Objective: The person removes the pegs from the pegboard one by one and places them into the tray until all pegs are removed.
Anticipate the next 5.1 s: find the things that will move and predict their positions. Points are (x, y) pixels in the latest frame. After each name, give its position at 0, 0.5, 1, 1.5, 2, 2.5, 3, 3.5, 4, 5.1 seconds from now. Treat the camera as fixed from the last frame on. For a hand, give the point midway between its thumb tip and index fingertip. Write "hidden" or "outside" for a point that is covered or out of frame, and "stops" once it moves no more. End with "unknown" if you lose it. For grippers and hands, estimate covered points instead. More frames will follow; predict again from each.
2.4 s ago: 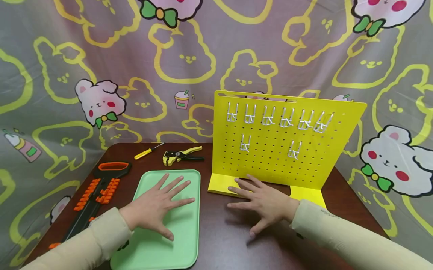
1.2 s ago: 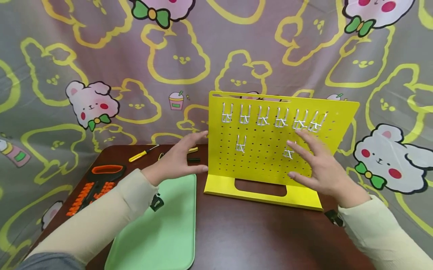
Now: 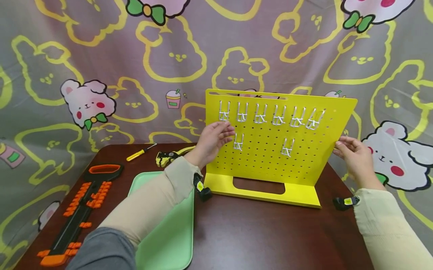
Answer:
white metal peg hook: (224, 114) (224, 112) (224, 112) (219, 113) (176, 134) (145, 160) (145, 170) (146, 177) (147, 178) hidden
left hand: (230, 123) (226, 115) (227, 113) (225, 118) (180, 143) (148, 171) (144, 181) (144, 186) (144, 186) (203, 139)

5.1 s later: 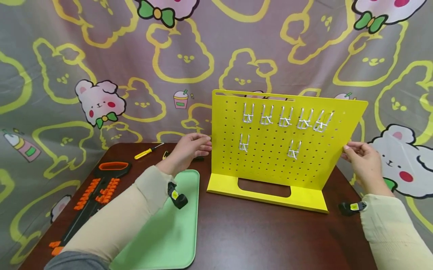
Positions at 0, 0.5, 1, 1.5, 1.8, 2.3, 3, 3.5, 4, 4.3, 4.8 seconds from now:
white metal peg hook: (248, 116) (248, 116) (248, 116) (248, 114) (251, 112) (218, 115) (169, 144) (172, 165) (170, 173) (170, 172) (168, 176)
left hand: (209, 139) (235, 125) (253, 120) (254, 119) (256, 120) (223, 125) (172, 152) (172, 174) (171, 182) (170, 183) (166, 184)

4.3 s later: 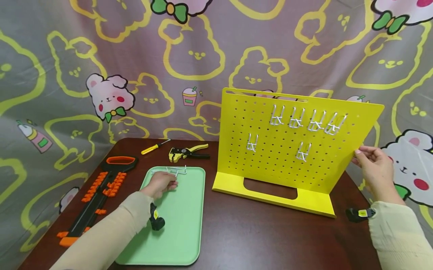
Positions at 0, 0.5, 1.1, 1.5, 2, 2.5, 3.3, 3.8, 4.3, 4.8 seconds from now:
white metal peg hook: (277, 119) (277, 119) (277, 119) (277, 119) (277, 119) (277, 119) (276, 116) (277, 115) (265, 111) (221, 116)
left hand: (176, 180) (172, 181) (200, 147) (233, 130) (271, 124) (285, 125) (286, 120) (286, 123) (269, 124) (224, 128)

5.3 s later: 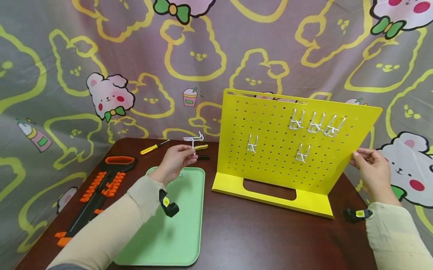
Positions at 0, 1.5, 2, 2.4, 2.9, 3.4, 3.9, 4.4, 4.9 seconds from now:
white metal peg hook: (194, 140) (187, 171) (184, 171) (185, 173) stops
left hand: (194, 150) (188, 180) (185, 180) (186, 181) (194, 170) (246, 138) (291, 129) (309, 127) (311, 124)

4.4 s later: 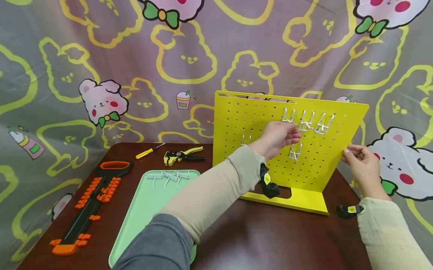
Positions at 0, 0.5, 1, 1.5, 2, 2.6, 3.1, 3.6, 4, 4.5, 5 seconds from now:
white metal peg hook: (288, 119) (288, 118) (288, 118) (290, 113) (256, 110) (204, 122) (184, 140) (164, 161) (155, 182) (154, 183) (156, 190)
left hand: (299, 126) (300, 123) (301, 123) (298, 121) (261, 123) (206, 133) (185, 150) (164, 171) (154, 188) (151, 194) (149, 196)

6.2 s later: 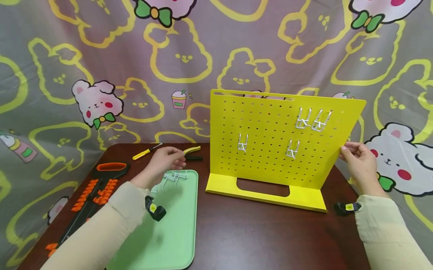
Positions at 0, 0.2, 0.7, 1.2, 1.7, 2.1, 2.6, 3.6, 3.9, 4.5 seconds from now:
white metal peg hook: (302, 121) (302, 121) (302, 121) (302, 121) (303, 119) (304, 118) (299, 117) (240, 123) (213, 130) (170, 157)
left hand: (184, 154) (211, 138) (264, 117) (299, 121) (310, 123) (313, 123) (309, 124) (240, 135) (213, 142) (170, 167)

